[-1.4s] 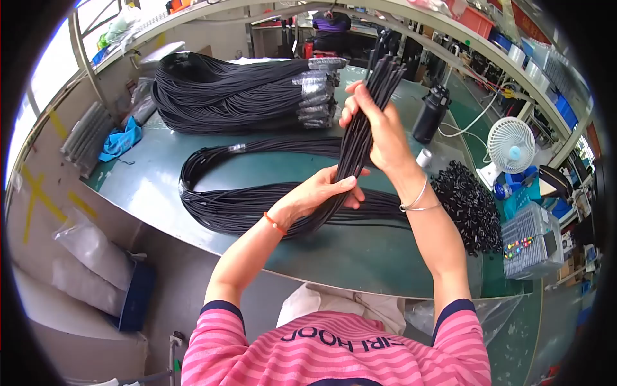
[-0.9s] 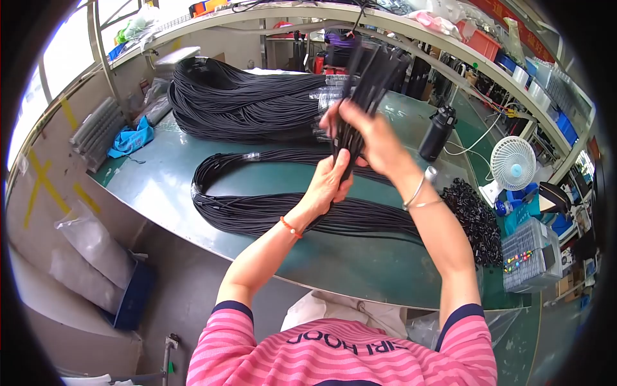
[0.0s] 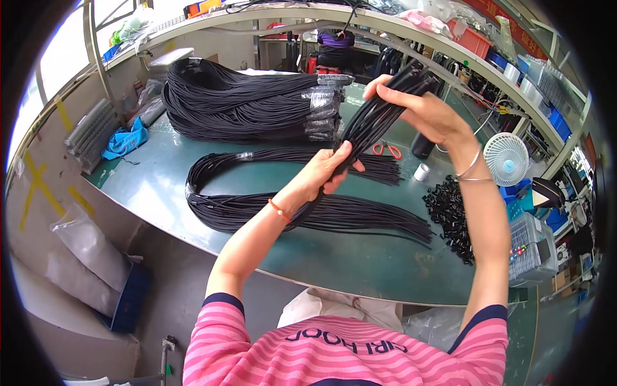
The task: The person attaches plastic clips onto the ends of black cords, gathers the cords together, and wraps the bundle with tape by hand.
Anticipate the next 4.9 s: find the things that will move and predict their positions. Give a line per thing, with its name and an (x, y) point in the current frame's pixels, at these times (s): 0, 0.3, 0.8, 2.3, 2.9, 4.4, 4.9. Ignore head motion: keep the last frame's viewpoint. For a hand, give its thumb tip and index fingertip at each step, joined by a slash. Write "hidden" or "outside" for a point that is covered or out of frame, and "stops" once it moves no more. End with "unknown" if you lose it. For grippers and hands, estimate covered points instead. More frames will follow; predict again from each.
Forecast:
bundle of long black cords: (339, 162) (307, 150) (236, 144) (192, 197) (291, 220) (274, 220) (263, 213)
small roll of clear tape: (421, 172) (421, 172) (421, 172) (421, 172) (421, 172) (260, 179) (261, 178)
left hand: (351, 146)/(362, 172) (327, 73)/(340, 79) (212, 137)/(205, 94) (213, 173)/(213, 158) (204, 186)/(208, 180) (254, 254)/(261, 232) (252, 214)/(254, 204)
right hand: (378, 94)/(369, 92) (335, 33)/(335, 28) outside outside (427, 209)/(415, 208) (268, 191)/(282, 179) (272, 222)/(270, 205)

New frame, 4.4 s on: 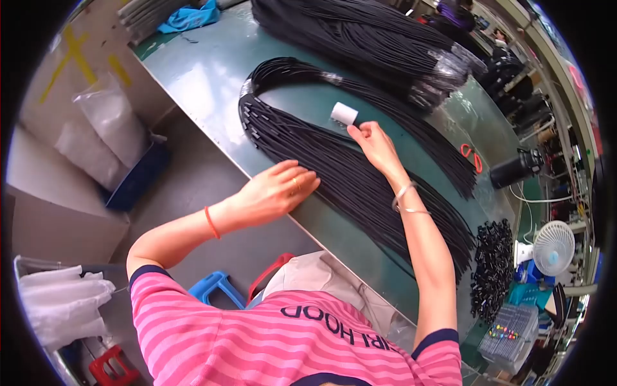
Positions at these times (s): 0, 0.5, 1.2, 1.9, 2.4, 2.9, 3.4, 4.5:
bundle of long black cords: (342, 174) (331, 157) (349, 162) (368, 155) (360, 169) (361, 163) (359, 166) (349, 177)
small roll of clear tape: (343, 114) (345, 114) (351, 109) (334, 129) (321, 145) (334, 165) (338, 164) (328, 115)
left hand: (298, 201)/(320, 181) (314, 149)/(322, 139) (346, 121)/(345, 109) (318, 171)/(338, 158) (333, 132)/(346, 119) (313, 181)/(343, 175) (341, 146)/(349, 128) (323, 117)/(331, 104)
right hand: (345, 131)/(363, 125) (334, 170)/(342, 150) (338, 163)/(345, 150) (344, 165)/(337, 153) (336, 158)/(348, 148) (334, 173)/(331, 170) (333, 166)/(340, 154) (323, 165)/(326, 160)

